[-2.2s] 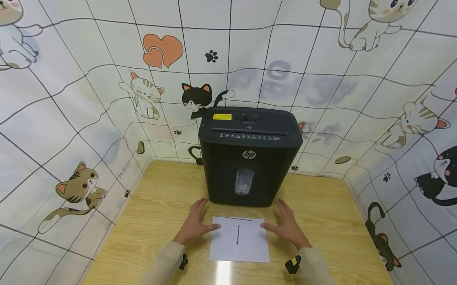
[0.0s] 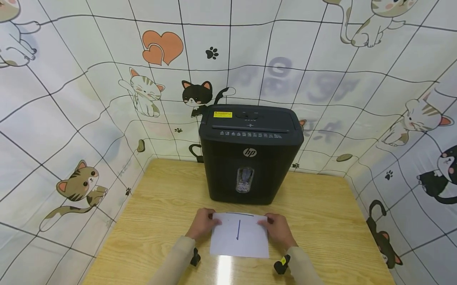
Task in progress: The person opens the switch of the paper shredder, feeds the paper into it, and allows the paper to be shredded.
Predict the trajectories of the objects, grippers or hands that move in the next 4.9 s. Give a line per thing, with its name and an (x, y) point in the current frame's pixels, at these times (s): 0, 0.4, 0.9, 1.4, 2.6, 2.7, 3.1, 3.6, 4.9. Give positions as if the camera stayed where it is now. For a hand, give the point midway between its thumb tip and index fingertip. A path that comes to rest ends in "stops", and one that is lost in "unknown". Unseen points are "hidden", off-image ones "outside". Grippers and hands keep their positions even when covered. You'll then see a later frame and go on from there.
white paper sheet with pen marks: (240, 234) (241, 229) (245, 217) (248, 200) (254, 149) (255, 145) (257, 127) (259, 110) (254, 112)
left hand: (222, 222) (220, 218) (225, 208) (225, 193) (222, 143) (222, 139) (221, 121) (224, 103) (227, 107)
right hand: (264, 223) (268, 219) (268, 210) (274, 192) (287, 143) (288, 139) (292, 120) (293, 102) (284, 109)

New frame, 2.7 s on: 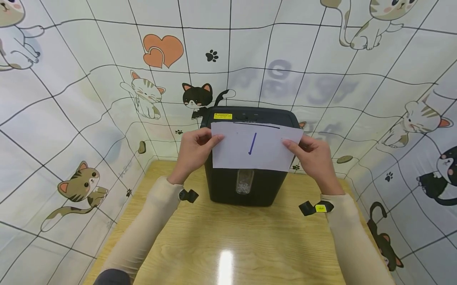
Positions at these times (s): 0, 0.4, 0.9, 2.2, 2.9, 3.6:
white paper sheet with pen marks: (254, 146) (256, 129) (258, 112) (254, 114) (252, 115) (252, 120)
left hand: (221, 140) (220, 123) (223, 105) (227, 109) (225, 111) (226, 116)
right hand: (287, 141) (291, 122) (292, 104) (283, 111) (282, 113) (281, 121)

